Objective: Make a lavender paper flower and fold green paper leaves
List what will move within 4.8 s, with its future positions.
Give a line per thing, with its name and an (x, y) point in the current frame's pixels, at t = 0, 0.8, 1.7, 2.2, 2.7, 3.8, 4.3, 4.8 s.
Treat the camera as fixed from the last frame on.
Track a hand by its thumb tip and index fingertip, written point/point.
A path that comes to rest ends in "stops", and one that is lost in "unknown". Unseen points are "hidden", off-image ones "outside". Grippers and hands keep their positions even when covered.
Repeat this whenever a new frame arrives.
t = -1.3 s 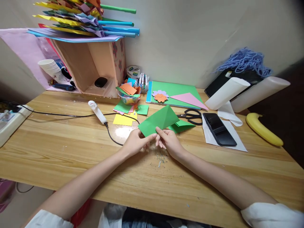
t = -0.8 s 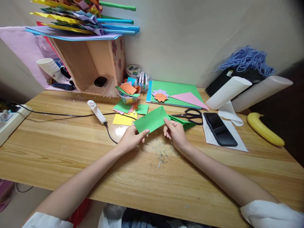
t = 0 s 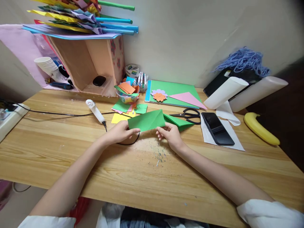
creased green paper square: (147, 121) (149, 121) (151, 119) (143, 121) (140, 121) (141, 128) (145, 132) (150, 124)
left hand: (140, 131)/(128, 138) (146, 132)/(142, 136) (127, 115)/(126, 116) (137, 121)/(139, 123) (143, 126)/(143, 125) (140, 127)/(139, 123) (144, 133)/(145, 125) (137, 120)/(147, 121)
right hand: (156, 127)/(157, 130) (154, 129)/(154, 133) (155, 127)/(154, 136) (153, 134)/(150, 129) (154, 133)/(153, 135) (160, 130)/(151, 127) (154, 135)/(152, 134) (157, 126)/(156, 130)

